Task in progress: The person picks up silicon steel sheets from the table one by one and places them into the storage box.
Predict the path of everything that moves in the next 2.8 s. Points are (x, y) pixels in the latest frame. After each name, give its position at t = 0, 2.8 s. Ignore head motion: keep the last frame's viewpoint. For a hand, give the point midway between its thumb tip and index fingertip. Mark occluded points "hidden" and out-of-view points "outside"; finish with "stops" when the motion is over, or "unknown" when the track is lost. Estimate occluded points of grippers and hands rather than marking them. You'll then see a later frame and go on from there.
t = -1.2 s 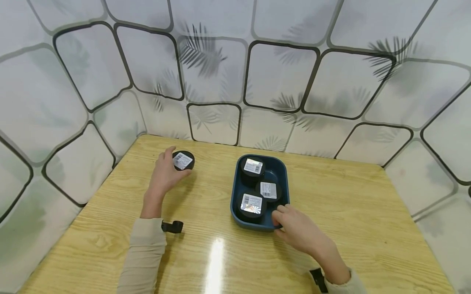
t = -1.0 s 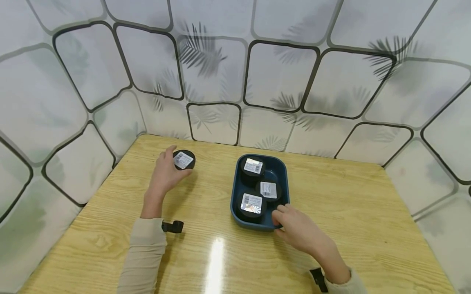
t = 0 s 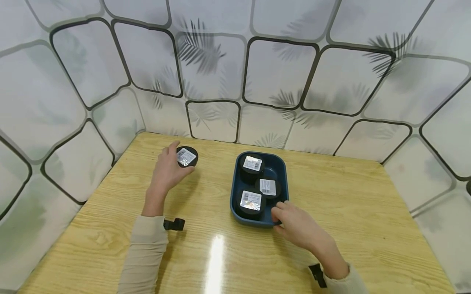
round black silicon steel sheet pack with white label: (186, 157) (198, 155)
left hand: (186, 154) (199, 153)

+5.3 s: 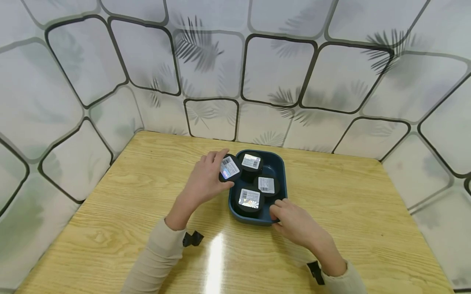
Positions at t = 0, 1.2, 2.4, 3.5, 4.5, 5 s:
round black silicon steel sheet pack with white label: (229, 167) (235, 171) (245, 168) (258, 170) (275, 181) (272, 184)
left hand: (230, 167) (237, 170) (245, 167) (258, 169) (276, 181) (275, 183)

